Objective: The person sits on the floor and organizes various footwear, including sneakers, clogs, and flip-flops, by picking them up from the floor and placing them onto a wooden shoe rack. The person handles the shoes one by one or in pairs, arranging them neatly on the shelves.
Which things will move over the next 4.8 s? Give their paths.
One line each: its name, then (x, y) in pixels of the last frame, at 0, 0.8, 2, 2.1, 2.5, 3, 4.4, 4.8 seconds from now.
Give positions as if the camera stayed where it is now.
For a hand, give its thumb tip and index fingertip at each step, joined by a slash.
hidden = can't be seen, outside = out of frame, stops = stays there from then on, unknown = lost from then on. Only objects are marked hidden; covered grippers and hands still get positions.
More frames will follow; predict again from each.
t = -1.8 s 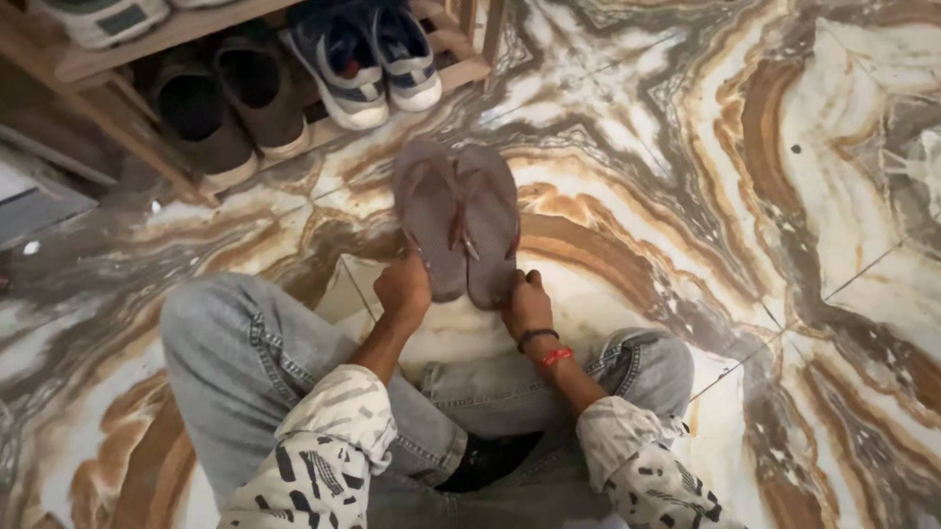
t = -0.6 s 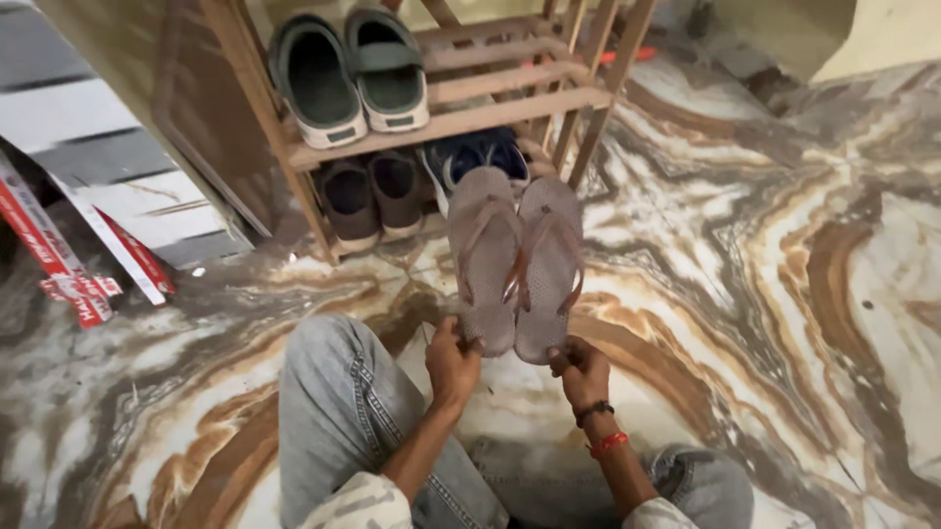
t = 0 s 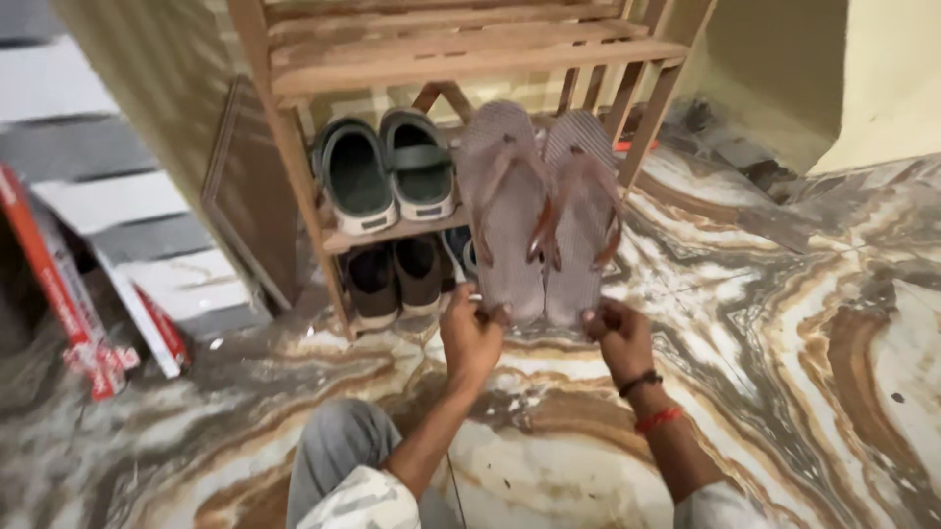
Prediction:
brown flip-flop: (504, 213) (505, 175) (497, 159) stops
brown flip-flop: (579, 217) (561, 174) (546, 154) stops
brown loafer: (369, 284) (369, 284) (369, 284) (369, 284) (367, 270) (378, 291) (632, 368) (632, 368)
blue sneaker with dark insole: (527, 257) (527, 257) (527, 257) (527, 257) (527, 257) (539, 272) (703, 387) (702, 384)
left hand: (503, 309)/(485, 295) (513, 208)/(510, 215) (453, 295)/(458, 279) (425, 306)/(427, 297) (392, 293)/(381, 268) (405, 329)/(405, 331) (528, 357)/(528, 332) (432, 292)/(422, 252)
right hand: (588, 318)/(585, 314) (587, 207)/(583, 203) (569, 319)/(571, 305) (562, 345)/(567, 341) (539, 279)/(542, 248) (559, 316)/(569, 299) (694, 428)/(725, 415) (524, 297)/(535, 260)

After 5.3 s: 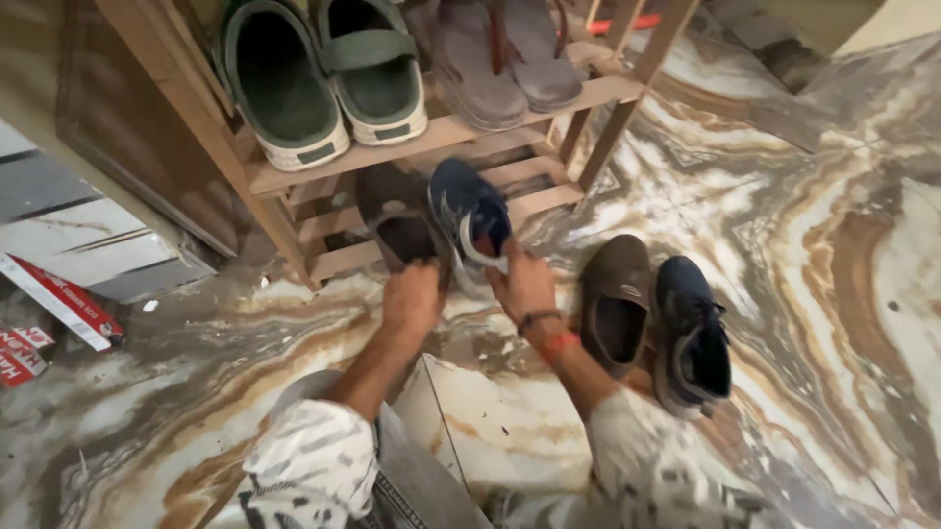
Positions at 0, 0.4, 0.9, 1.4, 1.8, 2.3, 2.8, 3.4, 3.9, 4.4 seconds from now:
brown flip-flop: (540, 53) (540, 53) (540, 53) (540, 53) (540, 53) (540, 53) (552, 47) (698, 245) (915, 371) (825, 382)
brown loafer: (400, 220) (505, 290) (560, 280) (583, 292) stops
blue sneaker with orange insole: (472, 223) (626, 303) (776, 346) stops
green clog with cream sole: (372, 68) (372, 68) (372, 68) (372, 68) (372, 68) (372, 68) (401, 64) (471, 276) (519, 331) (522, 322)
left hand: (436, 289)/(433, 272) (518, 374)/(520, 356) (562, 360)/(571, 340) (575, 366)/(595, 345) (401, 191)/(383, 146) (352, 160)/(310, 116) (430, 76)/(414, 31) (515, 335)/(497, 328) (558, 349)/(549, 330) (559, 316)/(554, 292)
right hand: (489, 270)/(506, 252) (666, 376)/(695, 375) (784, 410)/(804, 410) (782, 420)/(808, 406) (661, 258)/(671, 236) (480, 108)/(509, 64) (538, 112)/(563, 90) (753, 334)/(747, 327) (908, 434)/(923, 442) (786, 449)/(799, 461)

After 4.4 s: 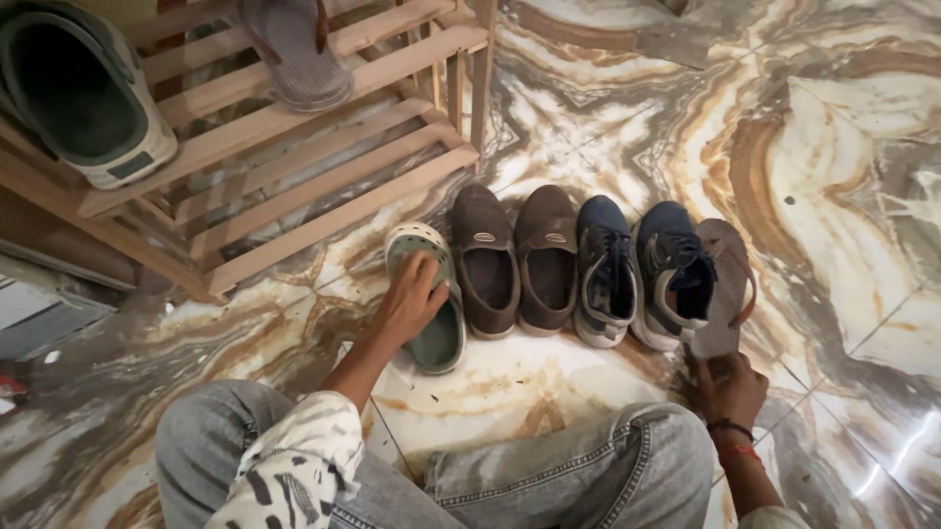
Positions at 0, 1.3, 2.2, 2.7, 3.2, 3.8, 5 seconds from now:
brown flip-flop: (294, 49) (268, 25) (745, 207) (793, 320) (785, 328) (848, 347) (848, 347)
green clog with cream sole: (85, 96) (76, 88) (331, 322) (362, 313) (368, 310) (394, 315) (394, 315)
left hand: (446, 285)/(436, 262) (163, 157)/(95, 144) (377, 385)/(338, 388) (397, 384)/(383, 381) (395, 380)/(380, 372) (544, 339)/(541, 319) (540, 327)/(537, 316)
right hand: (695, 358)/(710, 367) (282, 103)/(310, 53) (725, 275)/(755, 270) (750, 370)/(778, 357) (736, 375)/(770, 359) (713, 315)/(728, 311) (718, 315)/(727, 332)

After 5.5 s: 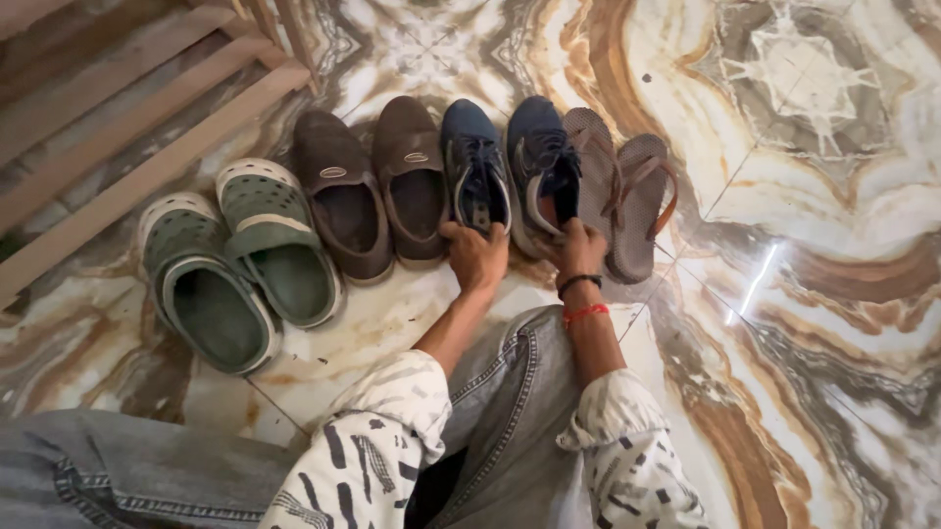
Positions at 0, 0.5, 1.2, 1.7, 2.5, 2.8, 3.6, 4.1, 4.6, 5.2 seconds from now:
blue sneaker with orange insole: (543, 172) (609, 167) (486, 156) (453, 198) (508, 216) (508, 206) (311, 180) outside outside outside
blue sneaker with dark insole: (475, 169) (528, 169) (550, 177) (529, 181) (561, 141) (571, 149) (417, 139) (88, 158) (23, 150) (54, 159)
left hand: (496, 222)/(457, 225) (543, 240)/(527, 226) (463, 233)/(461, 212) (432, 242)/(420, 243) (483, 249)/(472, 251) (470, 251)/(470, 243) (299, 261)/(290, 252) outside outside (192, 305)/(161, 298)
right hand: (574, 219)/(564, 219) (644, 209)/(649, 208) (584, 208)/(594, 221) (568, 224)/(560, 227) (581, 180)/(575, 197) (594, 192)/(583, 197) (460, 231)/(447, 207) (148, 174)/(146, 181) (40, 153)/(59, 163) (291, 254)/(299, 251)

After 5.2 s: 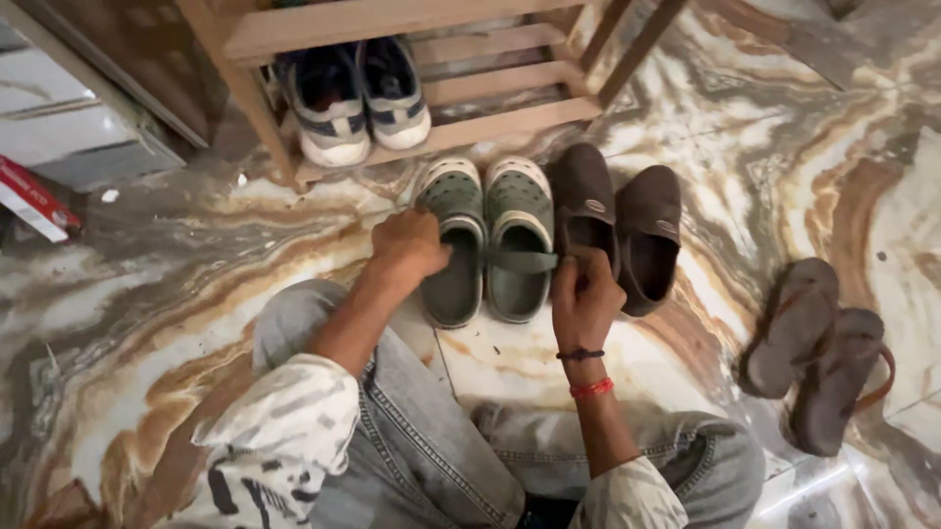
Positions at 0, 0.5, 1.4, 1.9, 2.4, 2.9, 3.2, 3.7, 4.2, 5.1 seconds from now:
brown loafer: (648, 238) (648, 238) (648, 238) (648, 238) (648, 238) (648, 238) (648, 238) (709, 244) (752, 253) (584, 221)
brown loafer: (585, 206) (585, 206) (585, 206) (585, 206) (585, 206) (585, 206) (585, 206) (585, 206) (651, 230) (658, 240)
green clog with cream sole: (451, 242) (463, 234) (514, 240) (526, 225) outside outside outside outside stops
green clog with cream sole: (519, 240) (538, 238) (582, 255) (603, 249) outside outside outside outside stops
left hand: (446, 249)/(422, 229) (447, 238)/(437, 230) (508, 305)/(485, 276) (511, 311)/(490, 275) (368, 110)/(339, 96) outside outside (638, 286)/(617, 255) (653, 271)/(625, 249) (582, 262)/(563, 258)
right hand: (563, 259)/(566, 259) (561, 300)/(574, 303) (595, 318)/(603, 315) (601, 328)/(608, 317) (551, 117)/(566, 127) outside outside (750, 282)/(750, 288) (806, 295)/(798, 289) (683, 289)/(698, 287)

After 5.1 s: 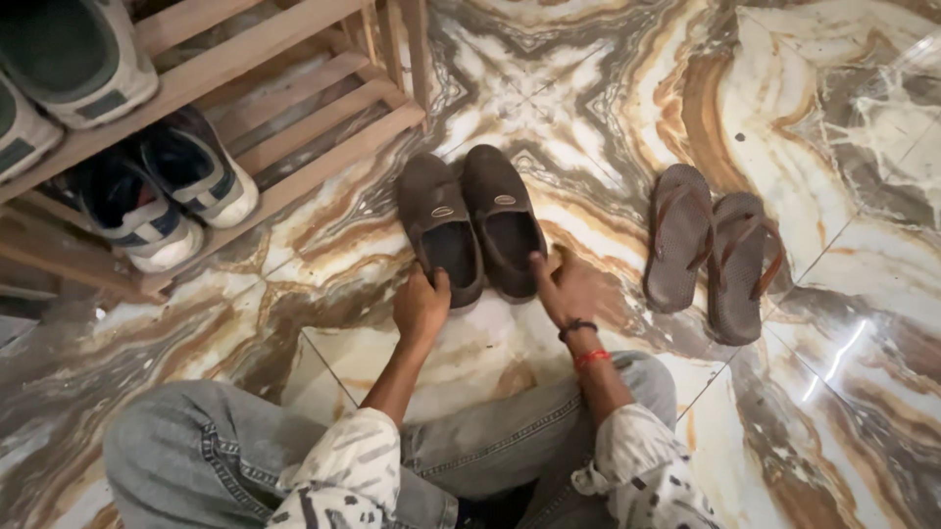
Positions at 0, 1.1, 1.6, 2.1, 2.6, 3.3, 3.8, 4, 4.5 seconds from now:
brown flip-flop: (740, 267) (740, 267) (740, 267) (717, 253) (527, 238) (431, 202) (369, 279) (370, 280) (400, 269)
brown flip-flop: (678, 238) (678, 238) (678, 238) (678, 238) (467, 246) (295, 309) (295, 309) (295, 309) (398, 285)
brown loafer: (440, 232) (289, 132) (279, 122) stops
brown loafer: (504, 222) (340, 107) (329, 96) stops
left hand: (443, 271)/(429, 275) (298, 145)/(305, 165) (295, 154)/(303, 169) (324, 392)/(329, 355) (434, 322)/(406, 274) (381, 287)/(360, 264) (354, 293)/(351, 292) (378, 305)/(356, 300) (396, 301)/(381, 296)
right hand: (535, 258)/(553, 249) (373, 112)/(374, 118) (419, 125)/(413, 134) (687, 254)/(704, 254) (494, 261)/(509, 251) (427, 249)/(436, 243) (408, 297)/(415, 291) (484, 297)/(497, 290) (484, 304)/(495, 289)

